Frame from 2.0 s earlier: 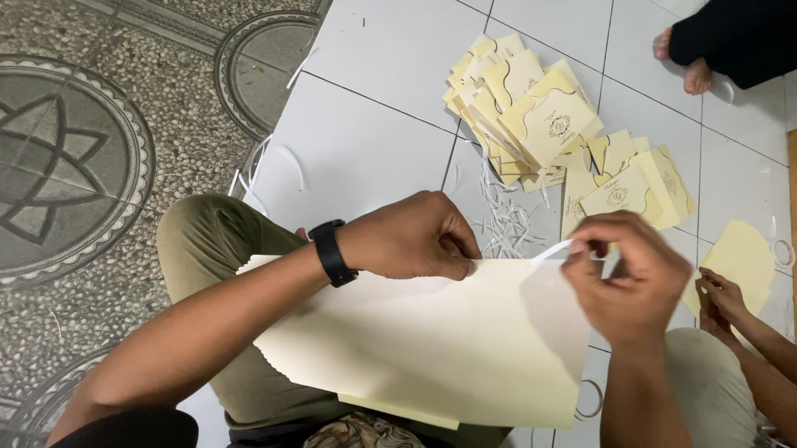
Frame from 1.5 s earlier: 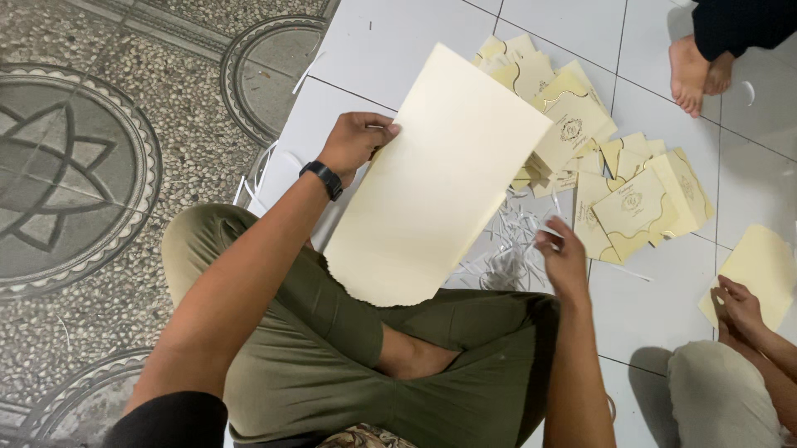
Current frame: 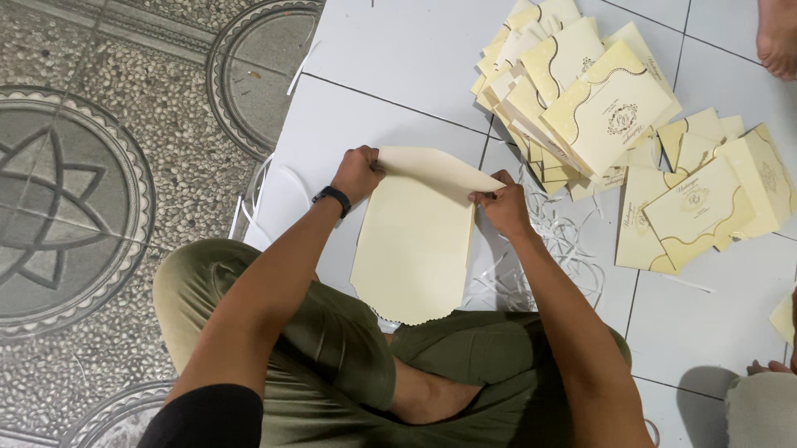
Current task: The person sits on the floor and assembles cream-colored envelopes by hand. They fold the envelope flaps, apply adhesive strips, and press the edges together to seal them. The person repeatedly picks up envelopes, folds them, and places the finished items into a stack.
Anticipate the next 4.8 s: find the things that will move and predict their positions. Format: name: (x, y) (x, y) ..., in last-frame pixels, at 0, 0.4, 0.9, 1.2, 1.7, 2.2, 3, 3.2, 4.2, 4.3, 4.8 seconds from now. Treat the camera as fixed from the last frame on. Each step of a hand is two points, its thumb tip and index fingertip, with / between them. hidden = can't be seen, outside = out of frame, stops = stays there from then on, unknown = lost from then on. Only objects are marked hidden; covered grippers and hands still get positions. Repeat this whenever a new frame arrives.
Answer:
cream envelope with scalloped flap: (420, 227) (422, 225) (422, 229) (421, 243) (417, 247) stops
left hand: (380, 176)/(382, 166) (370, 180)/(378, 149) (366, 199)/(389, 144) (375, 199)/(395, 173) (385, 203)/(397, 183) (377, 197)/(396, 187) (372, 227)/(396, 197) (371, 233)/(396, 198) (374, 226)/(389, 196) (374, 227)/(390, 193) (372, 230)/(389, 190)
right hand: (470, 193)/(483, 188) (469, 197)/(470, 189) (467, 198)/(471, 190) (462, 206)/(462, 196) (486, 214)/(469, 192) (484, 218)/(465, 207) (472, 251)/(458, 217) (470, 256)/(458, 220) (461, 259)/(461, 217) (463, 251)/(461, 216) (462, 257)/(479, 211)

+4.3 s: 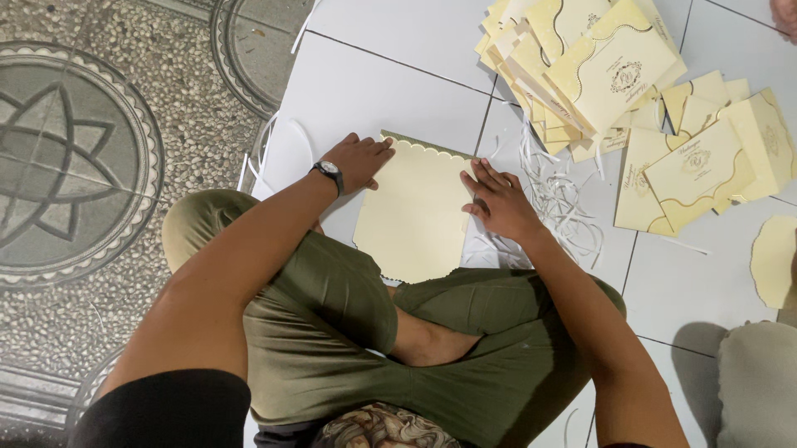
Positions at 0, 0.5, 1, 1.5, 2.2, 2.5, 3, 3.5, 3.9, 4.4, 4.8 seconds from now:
cream envelope with scalloped flap: (416, 208) (416, 208) (418, 211) (418, 201) (408, 194) (409, 194) (406, 192) (411, 172) (413, 167) stops
left hand: (375, 187)/(391, 153) (373, 188)/(390, 149) (386, 208)/(398, 149) (406, 187)/(418, 166) (352, 170)/(392, 147) (351, 162)/(379, 153) (329, 232)/(380, 210) (366, 204)/(372, 193) (377, 184)/(371, 153) (369, 190)/(390, 182) (371, 202)/(395, 191)
right hand: (463, 210)/(460, 175) (461, 215)/(479, 170) (490, 195)/(484, 173) (495, 188)/(494, 154) (464, 233)/(441, 207) (455, 231)/(445, 205) (448, 261)/(440, 212) (455, 219)/(455, 198) (449, 196)/(459, 175) (454, 200)/(425, 187) (455, 216)/(425, 201)

